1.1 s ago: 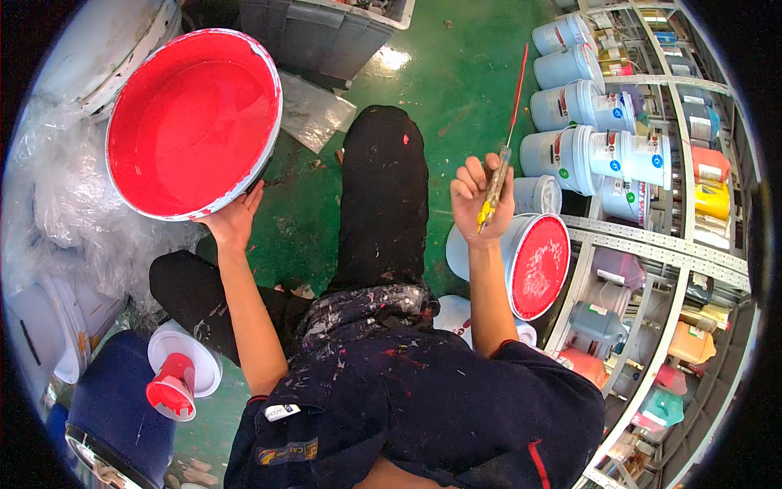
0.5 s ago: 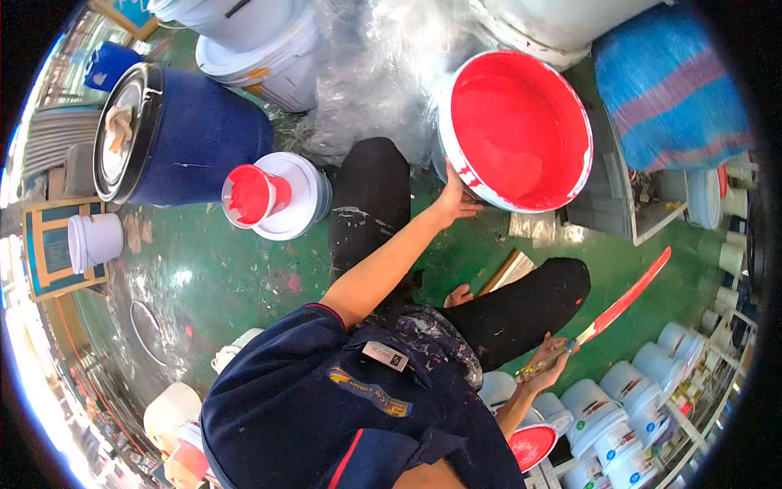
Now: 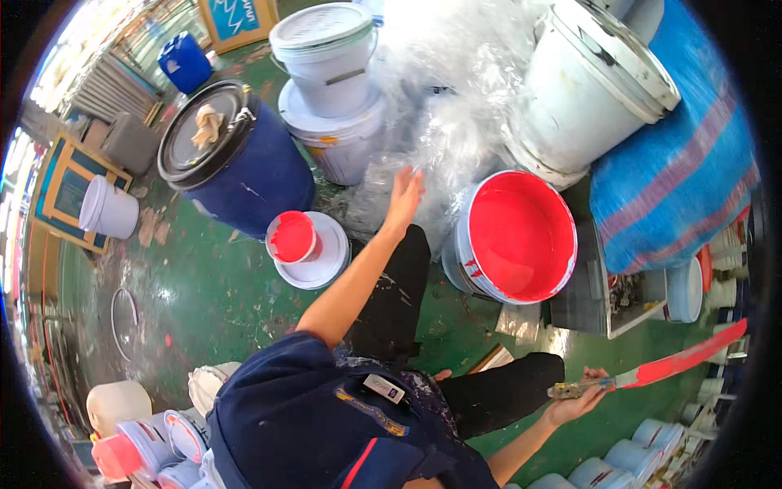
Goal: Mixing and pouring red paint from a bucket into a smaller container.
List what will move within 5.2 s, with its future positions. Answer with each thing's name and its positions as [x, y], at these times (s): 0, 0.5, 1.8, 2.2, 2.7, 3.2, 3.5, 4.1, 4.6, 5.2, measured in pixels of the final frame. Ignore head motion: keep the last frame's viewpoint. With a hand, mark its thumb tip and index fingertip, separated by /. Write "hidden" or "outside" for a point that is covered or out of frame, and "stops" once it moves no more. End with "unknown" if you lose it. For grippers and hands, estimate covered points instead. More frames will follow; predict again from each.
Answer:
long paint spatula with red-coated blade: [648, 372] [688, 302] [588, 416] [610, 364] [612, 303] [512, 104] [468, 106] [443, 128] [461, 147] [473, 140]
white bucket lid with red-coated underside: outside outside outside outside outside [597, 268] [562, 246] [531, 235] stops
left hand: [419, 173]/[413, 171] [533, 109]/[531, 101] [543, 415]/[542, 413] [556, 373]/[553, 374] [560, 328]/[560, 328] [489, 179]/[494, 174] [446, 187]/[454, 181] [427, 199]/[436, 193] [470, 214]/[454, 196] [477, 213]/[458, 197]
right hand: [601, 387]/[602, 370] [632, 355]/[634, 339] [525, 452]/[530, 439] outside outside [567, 325]/[582, 314] [509, 266]/[521, 256] [468, 242]/[483, 237] [590, 224]/[596, 227] [600, 199]/[618, 191]

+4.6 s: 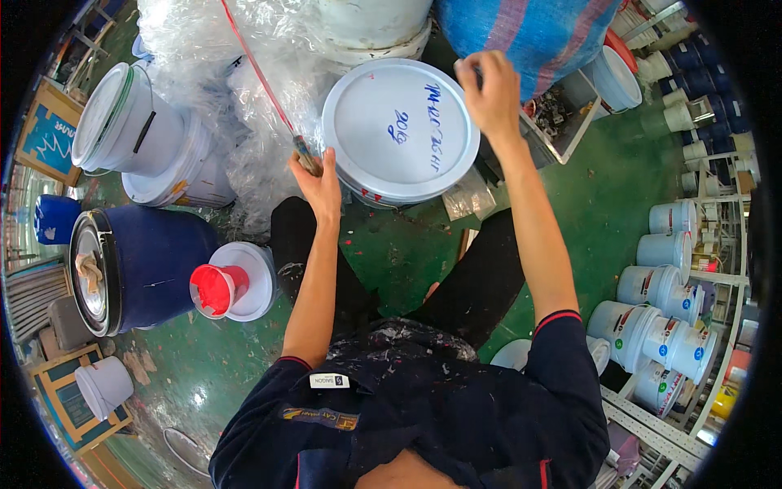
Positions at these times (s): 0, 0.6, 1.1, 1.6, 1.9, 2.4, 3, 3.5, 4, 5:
long paint spatula with red-coated blade: [275, 100] [285, 84] [275, 81] [286, 90] [308, 64] [360, 82] [347, 127] [362, 108] hidden hidden
left hand: [328, 150]/[303, 146] [337, 143]/[312, 142] [335, 143]/[309, 142] [337, 142]/[311, 139] [337, 149]/[309, 141] [261, 296]/[238, 291] [249, 285]/[221, 302] [235, 283]/[212, 297] unknown
right hand: [454, 72]/[465, 72] [454, 42]/[471, 23] [364, 47]/[371, 56] [391, 91]/[401, 94] [333, 133]/[337, 120] [378, 167]/[374, 164] [422, 170]/[451, 118] [438, 160]/[448, 120] unknown

